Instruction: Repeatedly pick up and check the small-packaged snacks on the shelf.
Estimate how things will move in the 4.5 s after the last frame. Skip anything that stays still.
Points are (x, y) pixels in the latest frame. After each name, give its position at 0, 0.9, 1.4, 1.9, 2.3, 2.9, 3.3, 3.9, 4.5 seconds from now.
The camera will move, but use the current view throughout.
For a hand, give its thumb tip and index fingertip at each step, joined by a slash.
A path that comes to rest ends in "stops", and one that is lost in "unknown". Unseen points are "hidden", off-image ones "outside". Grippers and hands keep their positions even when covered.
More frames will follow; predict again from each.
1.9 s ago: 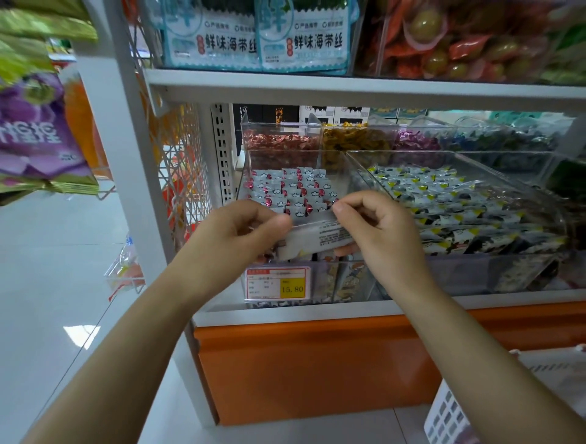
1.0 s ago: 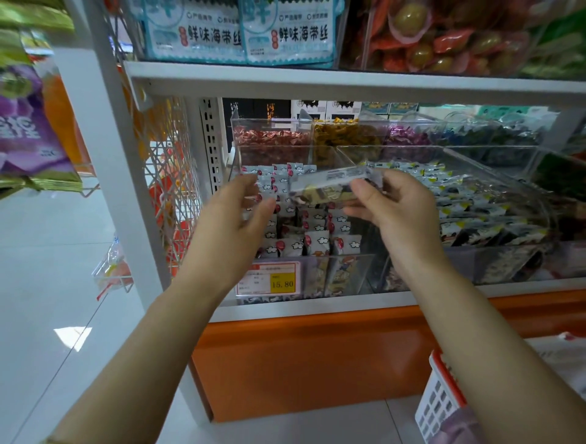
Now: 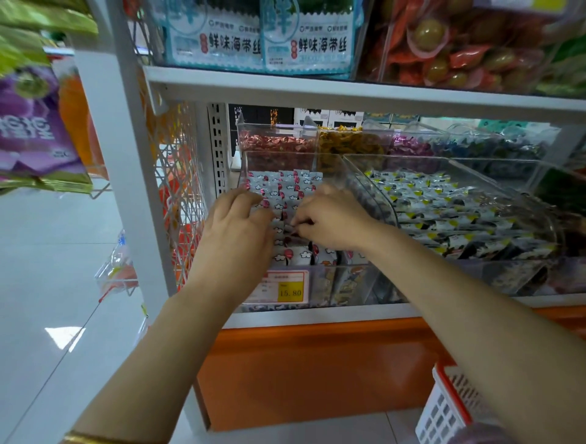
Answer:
small cartoon-printed snack packet: hidden (323, 200) (303, 207) (315, 210) (319, 218) (321, 239) (308, 247) (315, 240) (309, 243)
left hand: (268, 223)/(268, 207) (281, 203)/(271, 174) (247, 203)/(269, 213) (277, 208)/(286, 228) (282, 223)/(286, 202) (306, 230)/(298, 226) (295, 225)/(282, 250) (295, 227)/(298, 209) (291, 220)/(308, 209)
right hand: (291, 224)/(289, 227) (362, 182)/(356, 188) (352, 215)/(344, 209) (364, 202)/(355, 201) (344, 217)/(336, 192) (340, 215)/(339, 221) (330, 219)/(329, 225) (335, 225)/(334, 232) (340, 244)/(339, 244)

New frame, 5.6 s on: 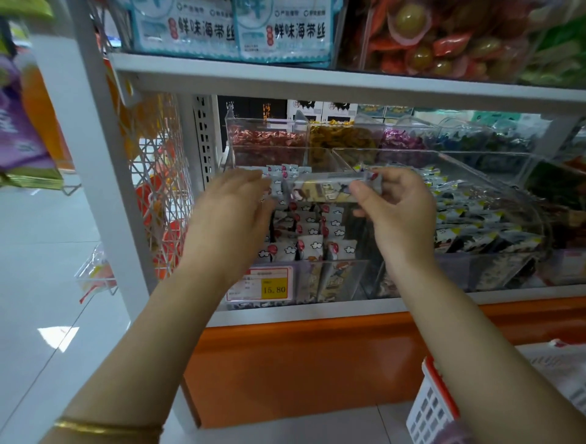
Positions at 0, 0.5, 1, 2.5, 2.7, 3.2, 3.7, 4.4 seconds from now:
small cartoon-printed snack packet: (330, 189) (308, 183) (279, 212) hidden hidden hidden hidden hidden
small cartoon-printed snack packet: hidden hidden hidden (317, 192) (311, 199) (306, 194) (308, 215) (311, 231)
left hand: (270, 192)/(269, 168) (298, 221)/(291, 218) (274, 217)/(269, 194) (261, 201)/(257, 167) (266, 198)/(280, 212) (253, 195)/(265, 220) (268, 198)/(281, 204) (273, 213)/(286, 213)
right hand: (352, 181)/(367, 172) (318, 164)/(326, 149) (286, 202)/(269, 203) (361, 172)/(357, 179) (358, 194)/(351, 200) (354, 201)/(356, 199) (341, 208)/(331, 194) (337, 203)/(336, 216)

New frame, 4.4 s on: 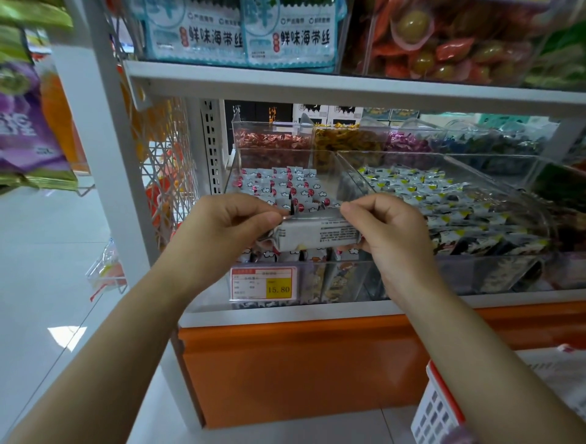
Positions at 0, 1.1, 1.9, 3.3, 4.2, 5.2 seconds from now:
small cartoon-printed snack packet: (314, 232) (301, 208) (330, 178) hidden hidden hidden
left hand: (277, 213)/(290, 214) (270, 197)/(277, 209) (294, 212)/(286, 209) (290, 218)/(275, 204) (268, 205)/(278, 214) (266, 212)/(279, 219)
right hand: (340, 204)/(339, 217) (317, 219)/(321, 186) (337, 158)/(354, 162) (275, 190)/(276, 190) (350, 188)/(348, 191) (362, 190)/(348, 186)

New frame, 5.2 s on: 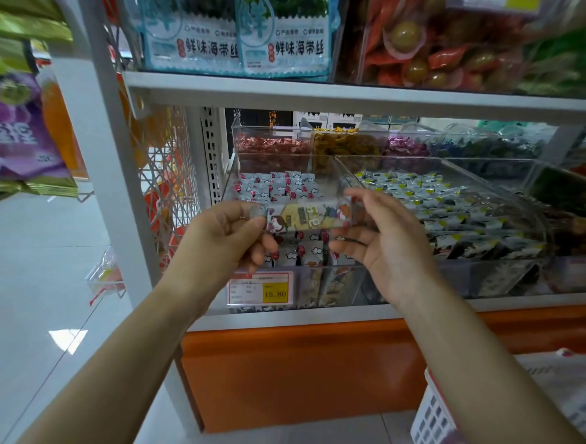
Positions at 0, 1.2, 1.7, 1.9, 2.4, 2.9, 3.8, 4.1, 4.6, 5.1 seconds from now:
small cartoon-printed snack packet: (304, 216) (306, 243) (298, 243) (296, 239) (291, 240) (295, 222) (305, 166) (281, 183) hidden hidden
left hand: (262, 218)/(274, 224) (275, 233)/(288, 229) (259, 225)/(260, 240) (256, 215)/(264, 229) (267, 223)/(280, 215) (266, 207)/(266, 229) (308, 212)/(287, 218) (304, 217)/(292, 210) (303, 217)/(288, 209) (277, 194)/(272, 185)
right hand: (357, 196)/(343, 191) (331, 221)/(328, 232) (322, 227)/(318, 235) (324, 223)/(320, 232) (323, 240)/(315, 244) (313, 231)/(316, 201) (306, 156)/(313, 144) (274, 184)/(278, 175) (278, 181)/(277, 179) (309, 147)/(310, 155)

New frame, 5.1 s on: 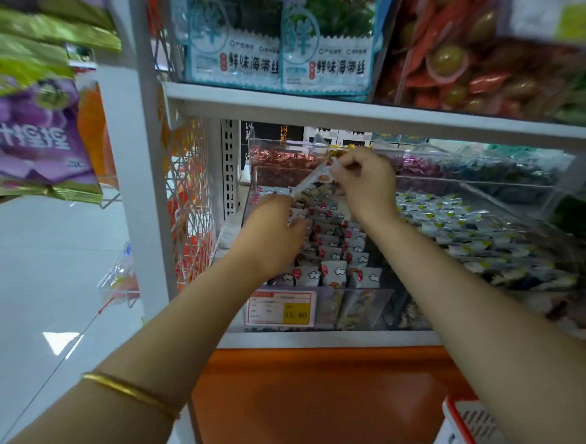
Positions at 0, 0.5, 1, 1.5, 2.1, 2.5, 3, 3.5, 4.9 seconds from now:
small cartoon-printed snack packet: (313, 181) (325, 217) (339, 228) (334, 248) (336, 252) (341, 261) (331, 261) (332, 251) (319, 179)
left hand: (302, 210)/(295, 200) (284, 216)/(288, 230) (295, 236)/(296, 222) (303, 232)/(313, 229) (311, 240)/(317, 235) (310, 249)/(322, 238) (297, 237)/(305, 249) (301, 236)/(311, 228) (316, 219)/(306, 216)
right hand: (334, 165)/(334, 173) (368, 229)/(370, 222) (382, 239)/(380, 226) (364, 241)/(356, 226) (354, 239)/(351, 230) (357, 232)/(361, 248) (350, 235)/(353, 252) (360, 240)/(350, 250) (322, 169)/(329, 158)

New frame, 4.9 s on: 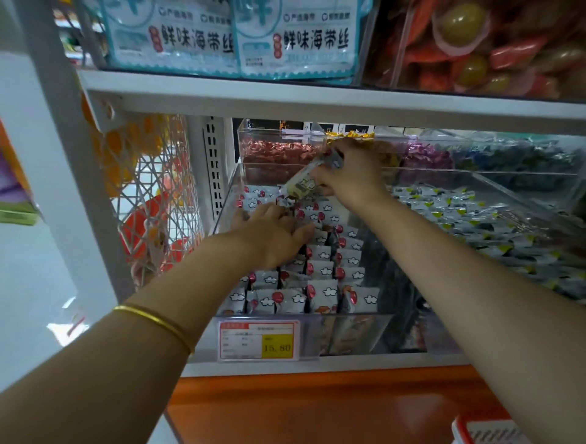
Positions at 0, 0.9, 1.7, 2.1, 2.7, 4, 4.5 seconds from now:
small cartoon-printed snack packet: hidden hidden (320, 251) (324, 257) (339, 268) (349, 304) (351, 294)
left hand: (306, 225)/(298, 219) (307, 230)/(291, 216) (259, 231)/(274, 256) (253, 236)/(268, 274) (278, 249)/(303, 245) (328, 304)/(320, 280) (311, 280)/(321, 258)
right hand: (312, 167)/(321, 152) (280, 189)/(284, 188) (368, 243)/(362, 243) (382, 268)/(374, 261) (380, 271)/(382, 259) (385, 271)/(376, 292) (392, 270)/(381, 284)

